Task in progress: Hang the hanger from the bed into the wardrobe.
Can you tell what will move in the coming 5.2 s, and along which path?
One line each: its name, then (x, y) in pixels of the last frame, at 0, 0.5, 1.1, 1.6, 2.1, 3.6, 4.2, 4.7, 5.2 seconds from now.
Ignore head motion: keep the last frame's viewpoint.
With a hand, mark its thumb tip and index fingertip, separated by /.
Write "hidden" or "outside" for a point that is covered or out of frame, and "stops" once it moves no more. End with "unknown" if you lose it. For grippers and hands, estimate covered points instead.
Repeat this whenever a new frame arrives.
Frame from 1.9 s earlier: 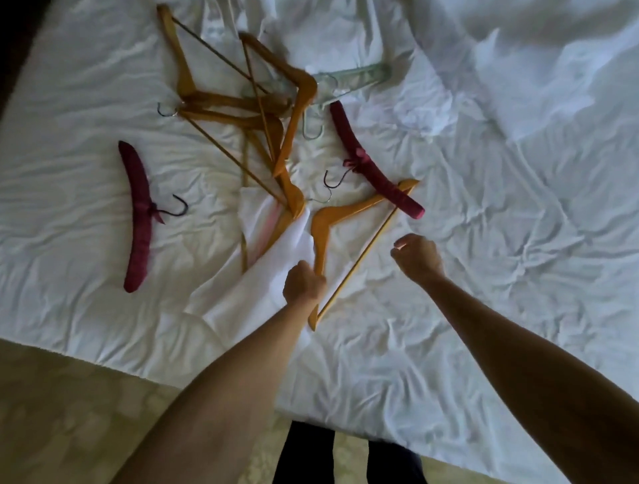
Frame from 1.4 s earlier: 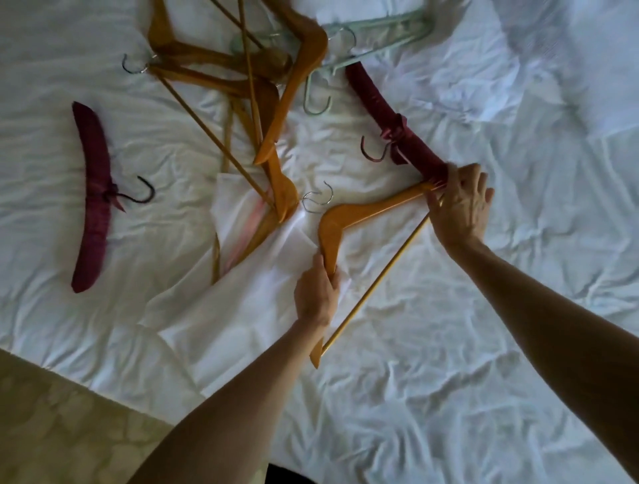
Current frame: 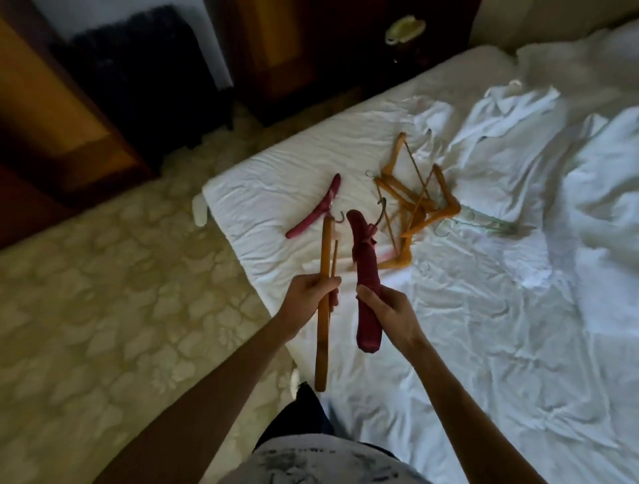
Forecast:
wooden hanger: (324, 294) (33, 310) outside outside outside outside outside outside hidden
red padded hanger: (366, 274) (84, 260) outside outside outside outside outside outside hidden
left hand: (337, 280)/(337, 300) (61, 275)/(73, 291) outside outside outside outside outside outside outside
right hand: (360, 286)/(359, 307) (79, 275)/(96, 287) outside outside outside outside outside outside outside

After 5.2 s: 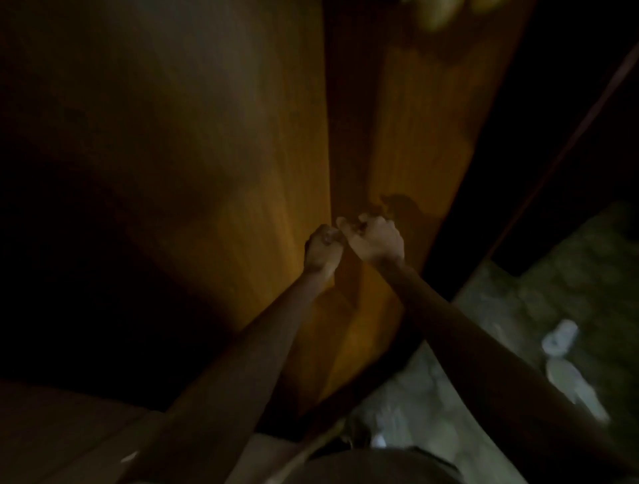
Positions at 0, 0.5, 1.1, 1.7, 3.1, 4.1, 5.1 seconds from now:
left hand: (338, 234)/(340, 238) (404, 422)/(402, 430) outside outside unknown
right hand: (342, 221)/(353, 235) (437, 433)/(440, 451) outside outside unknown

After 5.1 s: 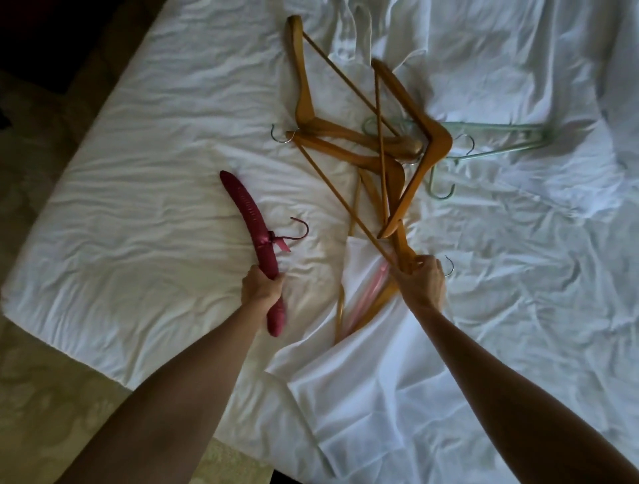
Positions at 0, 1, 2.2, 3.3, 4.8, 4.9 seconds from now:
red padded hanger: (262, 242) (236, 246) (193, 339) hidden hidden hidden
wooden hanger: (429, 140) (355, 221) (326, 363) hidden hidden hidden
left hand: (284, 274)/(267, 274) (252, 284)/(241, 288) (214, 338)/(226, 347) unknown
right hand: (389, 263)/(413, 263) (371, 268)/(374, 256) (265, 379)/(272, 407) unknown

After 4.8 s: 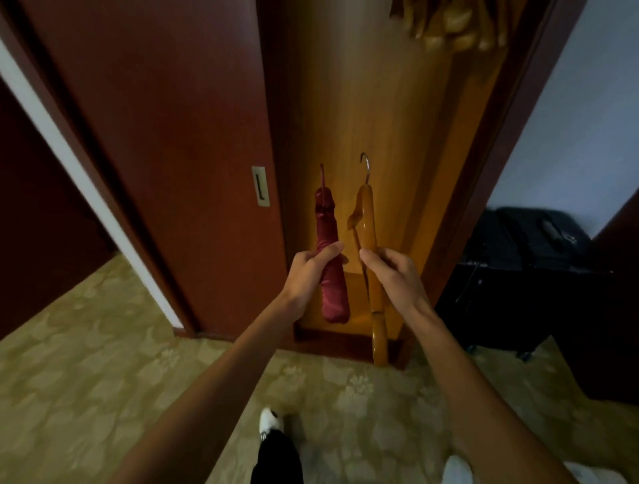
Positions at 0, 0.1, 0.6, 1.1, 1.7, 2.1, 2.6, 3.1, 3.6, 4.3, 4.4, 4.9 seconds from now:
red padded hanger: (329, 254) (320, 211) (310, 44) outside outside outside outside hidden hidden hidden hidden hidden
wooden hanger: (371, 269) (357, 223) (340, 56) outside outside outside outside hidden hidden hidden hidden hidden
left hand: (343, 245)/(347, 263) (334, 203)/(338, 222) (328, 41)/(333, 58) outside outside outside unknown
right hand: (361, 248)/(356, 261) (350, 203)/(346, 218) (340, 41)/(337, 60) outside outside outside (390, 26)/(383, 24) (387, 237)/(384, 237) (384, 348)/(377, 345) outside outside outside

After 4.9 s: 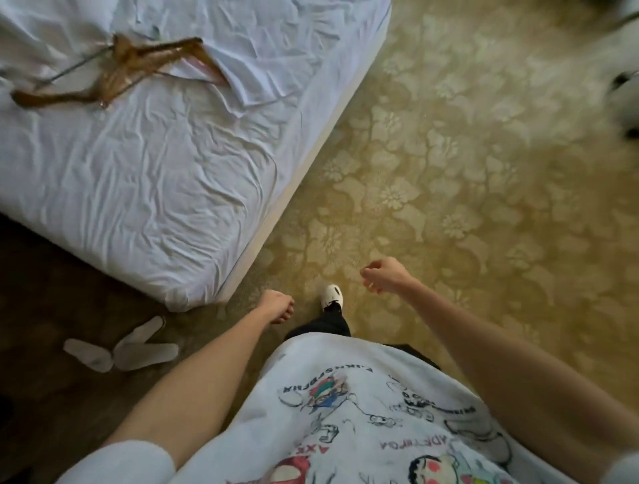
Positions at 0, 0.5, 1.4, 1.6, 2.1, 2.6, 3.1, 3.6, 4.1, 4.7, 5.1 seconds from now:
brown wooden hanger: (150, 58) (150, 58) (150, 58) (150, 58) (150, 58) (140, 55) (148, 64) (188, 35) outside (286, 103) (357, 247)
light wooden hanger: (202, 58) (202, 58) (202, 58) (202, 58) (202, 58) (198, 60) (200, 39) outside outside (231, 30) (284, 193)
left hand: (289, 302)/(293, 308) (347, 142)/(349, 148) (255, 69)/(261, 71) (230, 46)/(236, 47) (185, 25)/(190, 22) (163, 34)/(155, 54) (159, 50)/(171, 61) (164, 2)/(179, 8) outside (258, 49)/(276, 38) (352, 216)/(364, 199)
right hand: (365, 272)/(363, 276) (422, 153)/(421, 161) (302, 29)/(304, 36) (279, 9)/(281, 15) (217, 1)/(218, 6) (204, 56)/(207, 56) (205, 40)/(207, 41) outside outside outside/(217, 15) (282, 189)/(291, 209)

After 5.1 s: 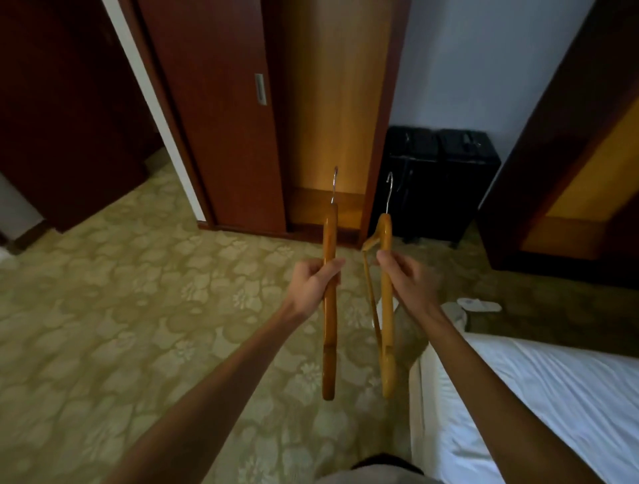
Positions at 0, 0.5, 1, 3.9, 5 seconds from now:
brown wooden hanger: (329, 294) (314, 193) (285, 116) outside hidden
light wooden hanger: (386, 299) (347, 189) (304, 108) outside hidden
left hand: (343, 259)/(339, 284) (319, 156)/(317, 177) (282, 78)/(282, 103) (310, 5)/(314, 12) (302, 180)/(300, 174)
right hand: (380, 254)/(374, 269) (338, 155)/(336, 165) (293, 75)/(293, 87) (325, 3)/(320, 1) (298, 197)/(295, 194)

